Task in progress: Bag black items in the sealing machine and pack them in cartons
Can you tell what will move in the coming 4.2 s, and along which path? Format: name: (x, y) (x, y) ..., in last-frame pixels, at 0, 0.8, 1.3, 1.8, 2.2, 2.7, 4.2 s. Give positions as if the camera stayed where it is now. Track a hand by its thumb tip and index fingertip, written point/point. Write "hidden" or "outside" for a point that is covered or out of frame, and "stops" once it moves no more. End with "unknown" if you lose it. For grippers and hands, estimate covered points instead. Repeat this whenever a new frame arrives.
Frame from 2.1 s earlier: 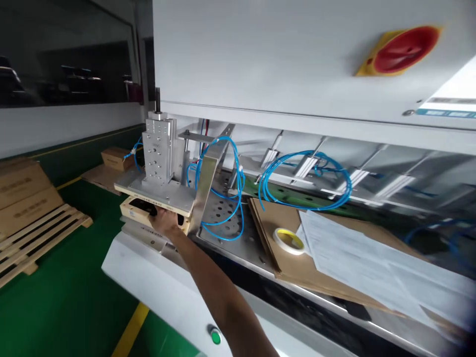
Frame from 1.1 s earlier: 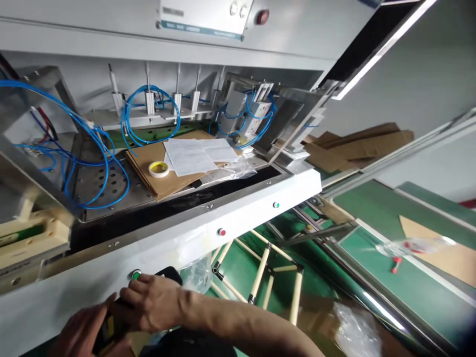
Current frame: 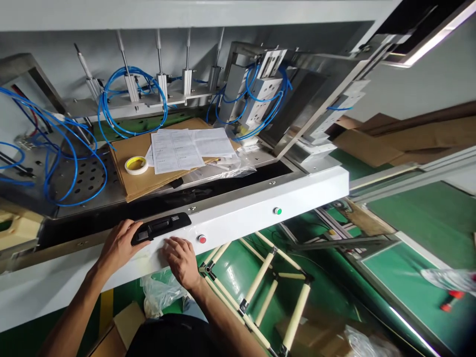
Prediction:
black plastic panel: (160, 227) (152, 228) (152, 228) (151, 226) (151, 226) (149, 225) (155, 236)
left hand: (146, 237)/(143, 223) (90, 242)/(84, 231) (120, 253)/(125, 250) (116, 243)/(116, 242) (118, 232)/(116, 231) (120, 230)/(125, 229) (141, 247)/(138, 231)
right hand: (166, 255)/(160, 250) (168, 251)/(159, 246) (166, 243)/(160, 234) (182, 227)/(176, 225) (180, 220)/(176, 219) (158, 231)/(156, 215) (151, 229)/(152, 224)

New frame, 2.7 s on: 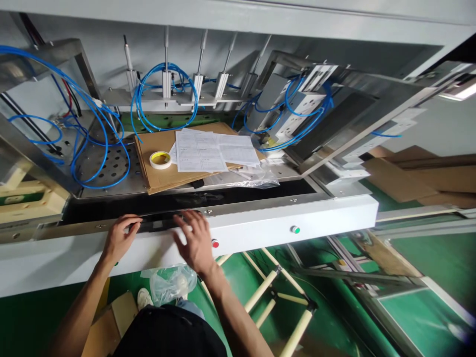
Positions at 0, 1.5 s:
black plastic panel: (164, 221) (169, 233)
left hand: (138, 221)/(142, 221) (154, 242)/(153, 226)
right hand: (175, 230)/(175, 214) (167, 226)/(168, 221)

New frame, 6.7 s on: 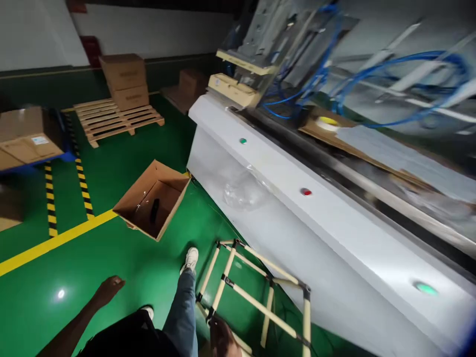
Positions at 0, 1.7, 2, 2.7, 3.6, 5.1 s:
black plastic panel: (155, 210) (160, 203) (160, 191) hidden (307, 154) (311, 143)
clear plastic bag: hidden (157, 201) (164, 192) (238, 138) (321, 170) (304, 156)
left hand: (129, 278)/(123, 285) (163, 209)/(159, 213) (163, 195)/(162, 204) unknown

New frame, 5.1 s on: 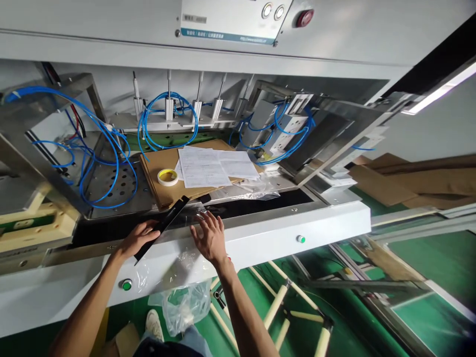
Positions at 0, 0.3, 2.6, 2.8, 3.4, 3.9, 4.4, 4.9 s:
black plastic panel: (161, 228) (155, 230) outside outside (5, 224) stops
left hand: (160, 230)/(162, 227) (153, 232)/(156, 233) (63, 294)/(74, 286) (20, 272)/(25, 264) outside (127, 308)/(121, 288) unknown
right hand: (190, 225)/(191, 215) (186, 229)/(189, 217) outside (17, 227)/(20, 207) (40, 253)/(35, 234) (169, 296)/(164, 286) (291, 254)/(300, 248) (294, 248)/(297, 241)

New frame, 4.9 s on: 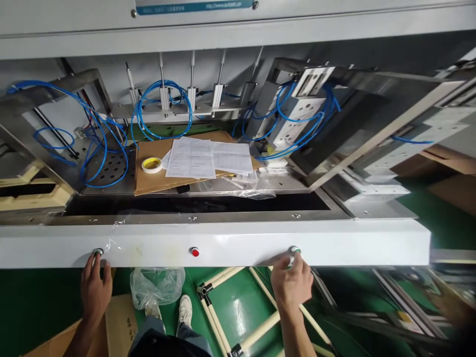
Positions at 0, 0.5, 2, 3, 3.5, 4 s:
left hand: (109, 262)/(100, 248) (124, 242)/(121, 226) (112, 221)/(115, 210) (129, 235)/(126, 210) (85, 255)/(85, 247) outside
right hand: (285, 254)/(294, 248) (197, 247)/(200, 230) (179, 241)/(185, 212) (182, 238)/(187, 217) (178, 233)/(183, 218) (84, 324)/(82, 322)

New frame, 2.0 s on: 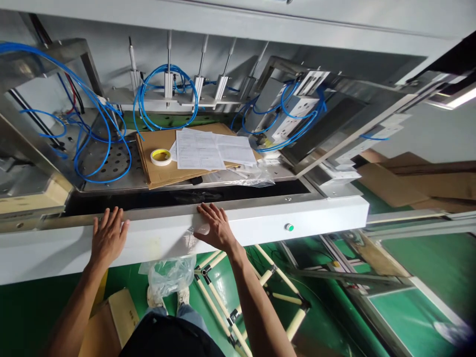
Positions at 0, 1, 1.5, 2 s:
left hand: (124, 221)/(122, 209) (144, 233)/(137, 209) (99, 261)/(95, 253) outside
right hand: (195, 233)/(197, 206) (197, 230)/(201, 210) (199, 227)/(203, 212) (107, 330)/(102, 329)

